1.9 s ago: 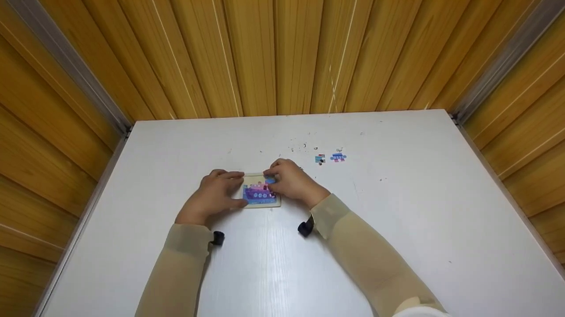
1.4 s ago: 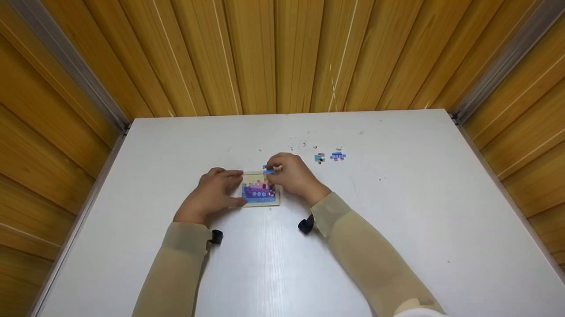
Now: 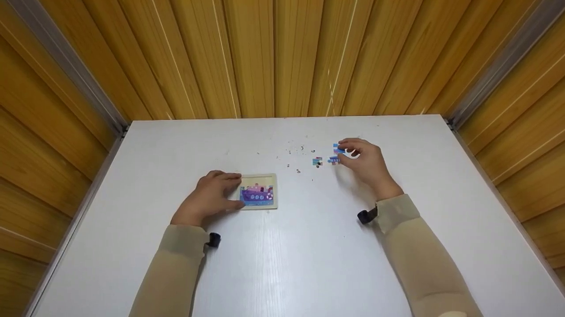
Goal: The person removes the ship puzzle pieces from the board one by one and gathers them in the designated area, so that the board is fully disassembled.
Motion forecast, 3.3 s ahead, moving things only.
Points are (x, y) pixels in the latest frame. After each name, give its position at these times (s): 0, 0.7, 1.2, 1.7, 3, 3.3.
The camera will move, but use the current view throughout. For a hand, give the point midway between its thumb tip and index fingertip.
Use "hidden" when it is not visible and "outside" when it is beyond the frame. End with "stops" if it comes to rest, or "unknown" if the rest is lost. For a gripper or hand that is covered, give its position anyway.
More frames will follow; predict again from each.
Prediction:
light blue corner puzzle piece: (339, 149) (353, 152) (356, 156) stops
right hand: (343, 155) (357, 157) (359, 160) (358, 163) (355, 154) (341, 153)

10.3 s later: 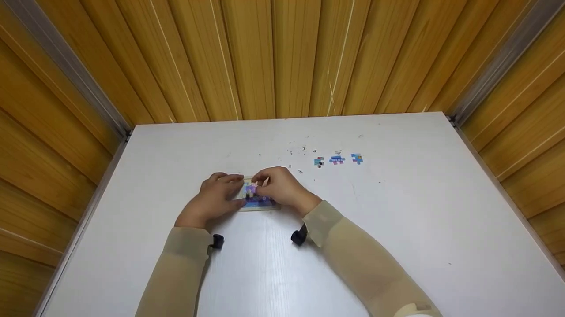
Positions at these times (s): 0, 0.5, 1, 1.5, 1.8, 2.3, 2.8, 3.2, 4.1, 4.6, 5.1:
purple and blue ship bow puzzle piece: (251, 189) (272, 179) (291, 176) (303, 175) (311, 172) (321, 172) (321, 177) stops
right hand: (260, 189) (280, 180) (299, 177) (312, 177) (321, 174) (331, 175) (331, 181) (331, 182) (331, 182) (328, 181) (301, 179)

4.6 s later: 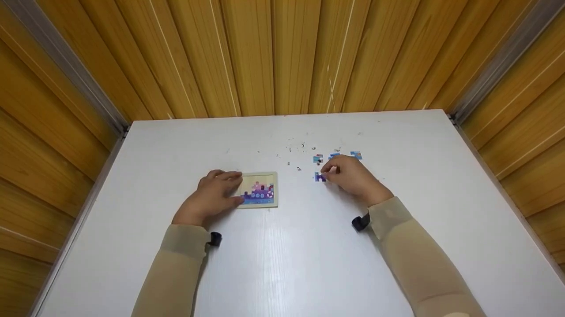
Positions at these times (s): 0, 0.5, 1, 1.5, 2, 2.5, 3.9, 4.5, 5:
right hand: (327, 178) (300, 177) (274, 166) (265, 171) (259, 185) (261, 193) stops

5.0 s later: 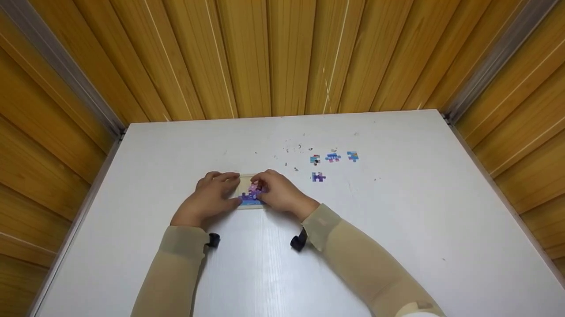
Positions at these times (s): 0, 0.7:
pink ship cabin puzzle piece: (255, 189) (258, 178)

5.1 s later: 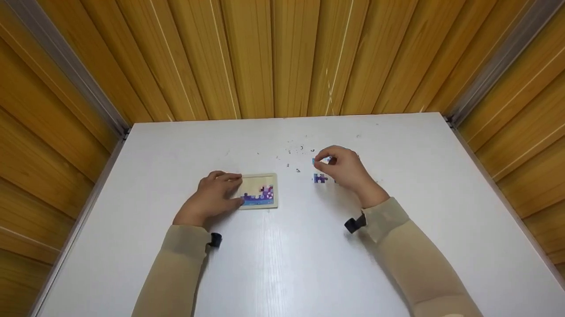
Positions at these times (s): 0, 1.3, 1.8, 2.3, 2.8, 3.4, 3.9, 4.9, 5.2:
right hand: (320, 166) (271, 175) (270, 186) (270, 194) stops

